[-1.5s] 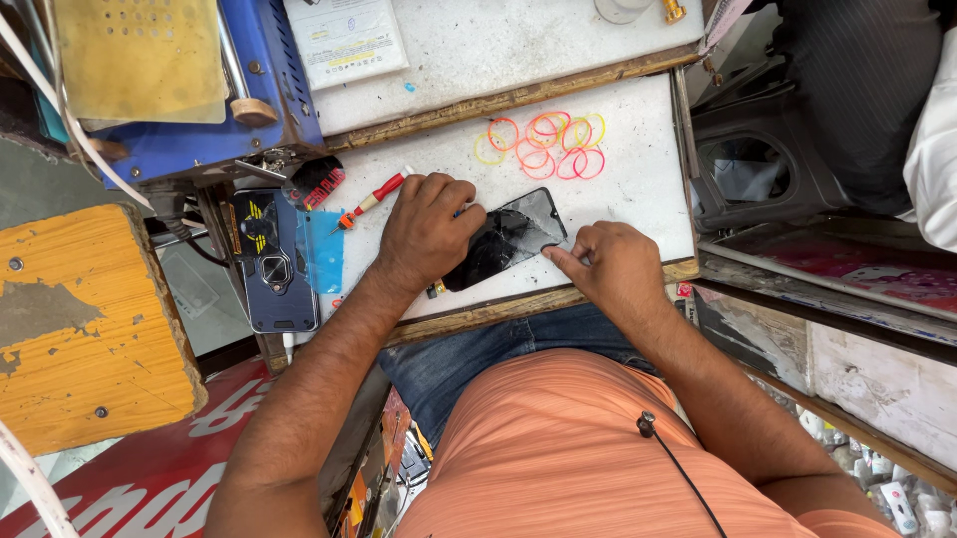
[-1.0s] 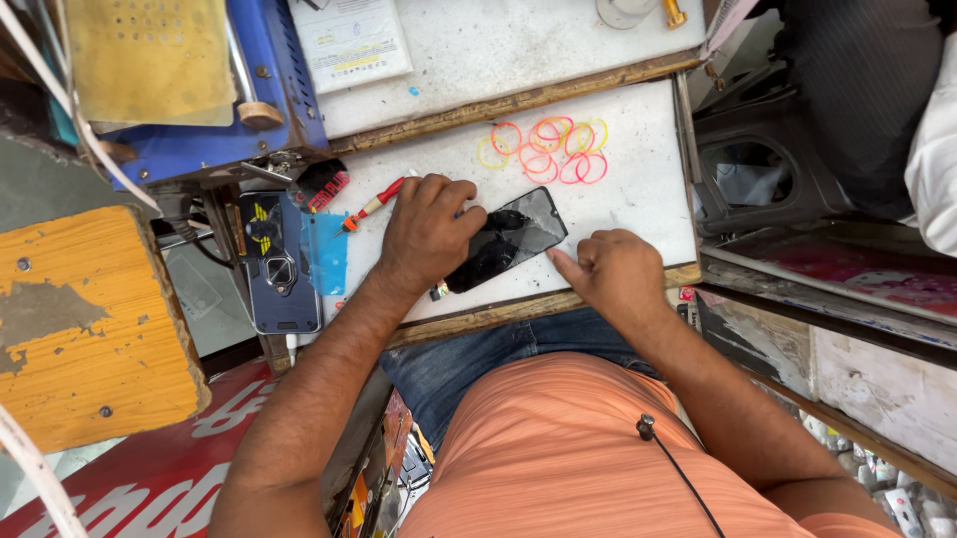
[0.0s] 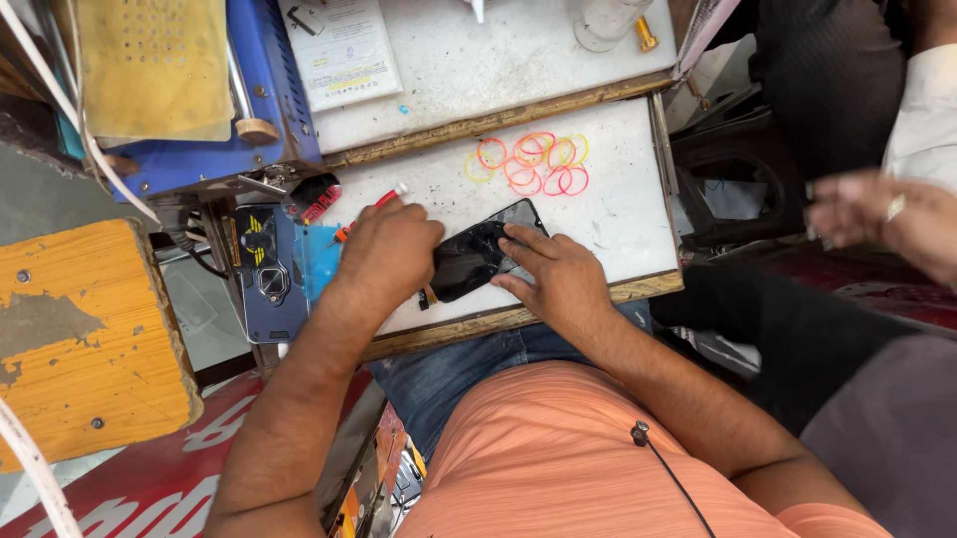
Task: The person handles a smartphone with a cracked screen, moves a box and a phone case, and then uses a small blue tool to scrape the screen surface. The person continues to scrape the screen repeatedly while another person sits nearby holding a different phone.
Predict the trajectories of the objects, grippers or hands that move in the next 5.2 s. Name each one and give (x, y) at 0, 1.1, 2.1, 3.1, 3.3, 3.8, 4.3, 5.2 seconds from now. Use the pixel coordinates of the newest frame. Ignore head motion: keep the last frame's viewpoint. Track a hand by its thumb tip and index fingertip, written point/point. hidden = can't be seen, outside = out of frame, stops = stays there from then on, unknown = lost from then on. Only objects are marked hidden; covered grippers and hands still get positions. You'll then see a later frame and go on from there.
small blue wire spool with yellow label: hidden hidden hidden hidden hidden (498, 294) (451, 295) (432, 351)
left hand: (421, 248)/(431, 247) (445, 224)/(441, 221) (342, 343)/(328, 341) (494, 332)/(497, 277) (525, 343)/(550, 288) (501, 301)/(489, 278) (449, 297)/(447, 272) (431, 351)/(439, 324)
right hand: (498, 284)/(506, 241) (688, 252)/(678, 249) (716, 260)/(721, 244) (529, 310)/(506, 253) (505, 315)/(460, 281) (513, 316)/(496, 259) (600, 313)/(579, 320) (558, 485)/(542, 489)

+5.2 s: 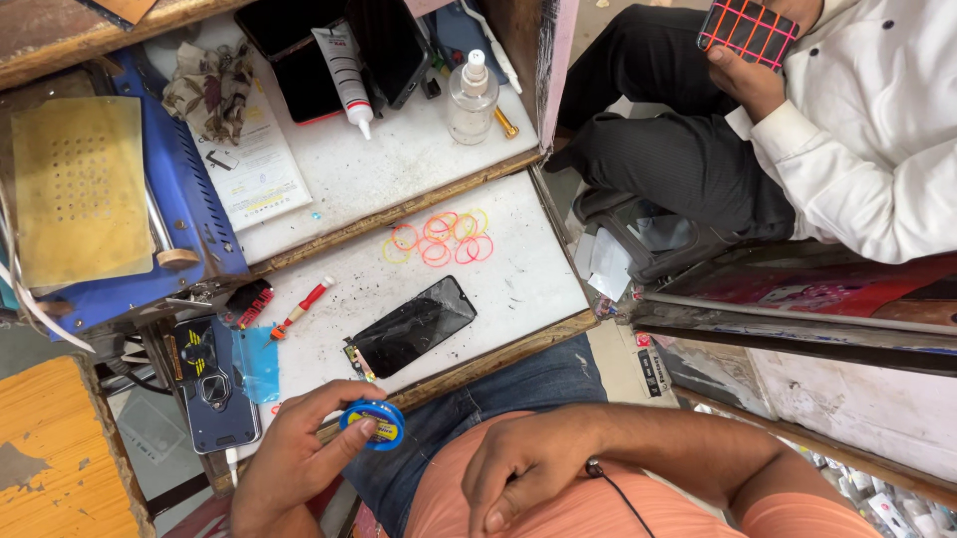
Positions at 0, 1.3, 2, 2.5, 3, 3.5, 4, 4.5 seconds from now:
small blue wire spool with yellow label: (372, 424) (405, 401) (407, 393) (397, 384) (383, 319) (397, 282) stops
left hand: (371, 424)/(378, 397) (406, 399)/(418, 374) (411, 389)/(421, 366) (400, 379)/(412, 358) (410, 332)/(396, 306) (418, 298)/(428, 273) (418, 300)/(430, 276) (421, 299)/(430, 282)
right hand: (497, 531)/outside (472, 368)/(463, 367) (494, 364)/(515, 373) (558, 281)/(555, 314) (516, 293)/(521, 312) (464, 317)/(465, 265) (467, 331)/(469, 272) (467, 330)/(473, 282)

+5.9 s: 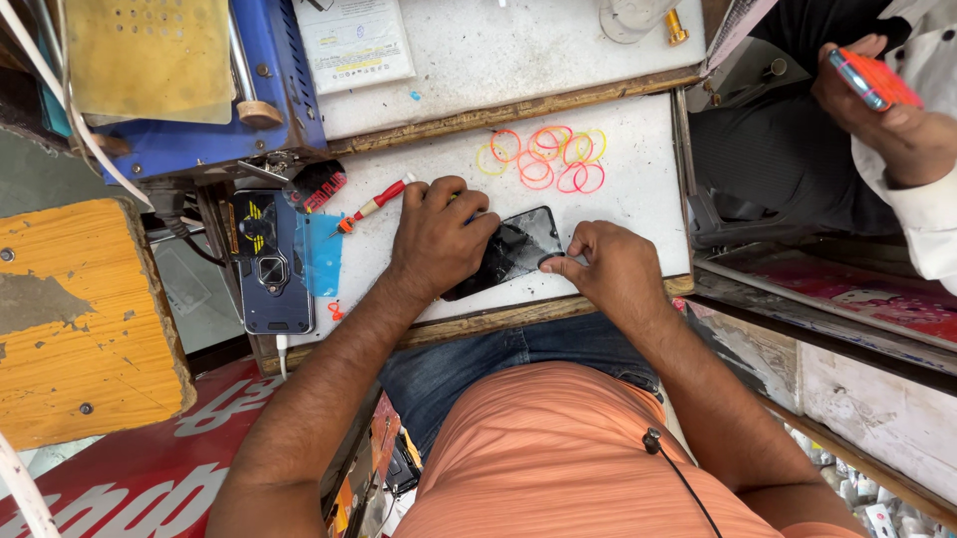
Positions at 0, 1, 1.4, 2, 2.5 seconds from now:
left hand: (484, 226)/(489, 224) (478, 222)/(479, 226) (476, 219)/(477, 224) (473, 224)/(475, 223) (459, 231)/(473, 225)

